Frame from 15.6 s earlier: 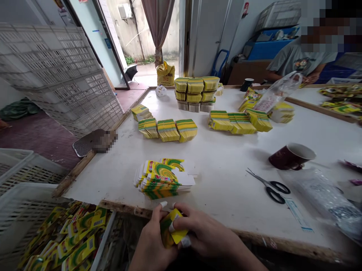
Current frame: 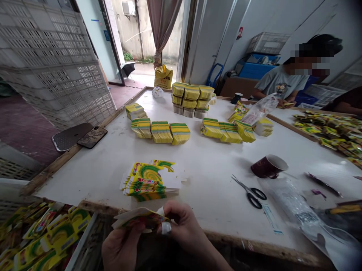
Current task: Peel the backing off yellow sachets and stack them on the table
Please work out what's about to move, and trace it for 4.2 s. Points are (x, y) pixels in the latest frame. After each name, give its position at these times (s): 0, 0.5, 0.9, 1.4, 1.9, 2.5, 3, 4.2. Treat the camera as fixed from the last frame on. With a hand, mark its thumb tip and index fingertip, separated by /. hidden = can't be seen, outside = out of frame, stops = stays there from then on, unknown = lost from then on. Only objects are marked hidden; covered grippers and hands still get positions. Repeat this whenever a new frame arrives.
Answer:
yellow and green carton: (141, 221) (161, 234) (168, 232) (160, 219) (160, 200) (5, 209) hidden hidden
yellow and green carton: (154, 175) (154, 175) (154, 175) (154, 175) (154, 175) (154, 175) (146, 176) (136, 203)
left hand: (143, 221)/(139, 218) (169, 261)/(169, 214) (169, 243)/(163, 215) (155, 228)/(151, 203) (158, 209)/(156, 185) (38, 207)/(72, 194) (127, 201)/(131, 192) (131, 208)/(137, 191)
right hand: (152, 231)/(162, 225) (167, 238)/(155, 238) (163, 217)/(157, 202) (169, 218)/(157, 202) (173, 208)/(165, 198) (164, 185)/(160, 170) (163, 185)/(157, 172) (148, 220)/(157, 201)

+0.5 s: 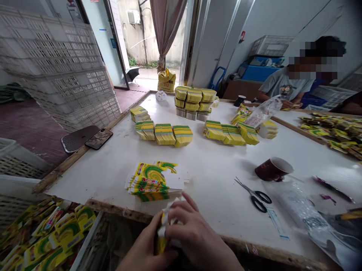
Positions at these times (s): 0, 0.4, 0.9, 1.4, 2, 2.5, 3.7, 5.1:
yellow and green carton: (164, 232) (170, 230) (162, 217) (163, 199) (22, 203) hidden hidden hidden
yellow and green carton: (157, 175) (157, 175) (157, 175) (157, 175) (157, 175) (150, 174) (142, 194) (165, 206)
left hand: (172, 258)/(171, 213) (171, 241)/(165, 214) (158, 227)/(154, 202) (161, 207)/(159, 184) (50, 202)/(80, 191) (131, 199)/(135, 191) (136, 204)/(141, 190) (169, 213)/(163, 193)
right hand: (170, 235)/(158, 235) (166, 215)/(160, 201) (171, 216)/(160, 201) (175, 206)/(168, 196) (167, 185)/(163, 170) (166, 184)/(160, 172) (152, 217)/(160, 199) (165, 198)/(185, 169)

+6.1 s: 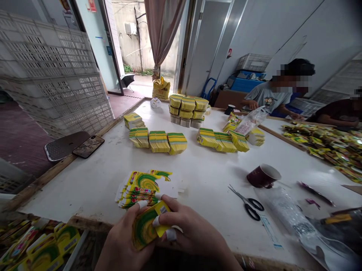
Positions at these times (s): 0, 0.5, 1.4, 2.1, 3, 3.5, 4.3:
yellow and green carton: (148, 182) (148, 182) (143, 190) (128, 211) (155, 237) (161, 227) (155, 225)
right hand: (159, 240)/(152, 226) (163, 194)/(162, 179) (160, 197)/(158, 177) (143, 227)/(143, 208) (158, 221)/(150, 193) (155, 220)/(146, 195) (159, 229)/(149, 200)

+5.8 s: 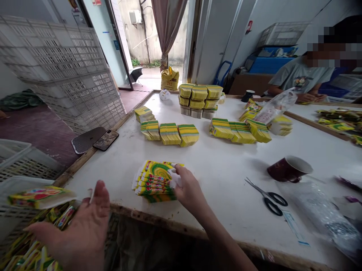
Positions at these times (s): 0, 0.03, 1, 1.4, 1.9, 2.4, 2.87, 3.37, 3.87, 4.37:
yellow and green carton: (161, 172) (161, 172) (152, 199) (158, 216) (172, 220) (168, 209) (162, 204) (164, 204) (51, 207) hidden
left hand: (46, 209)/(89, 189) (53, 207)/(95, 187) (145, 206)/(146, 196) (172, 245)/(162, 188) (175, 232)/(176, 203) (167, 214)/(163, 192) (165, 218)/(158, 185) (169, 217)/(161, 187) (67, 207)/(100, 187) (119, 195)/(124, 186)
right hand: (172, 181)/(170, 168) (172, 182)/(169, 169) (164, 209)/(166, 203) (178, 217)/(165, 224) (179, 198)/(163, 190) (176, 208)/(170, 184) (171, 214)/(162, 201) (169, 213)/(169, 184) (173, 182)/(168, 171) (173, 183)/(165, 170)

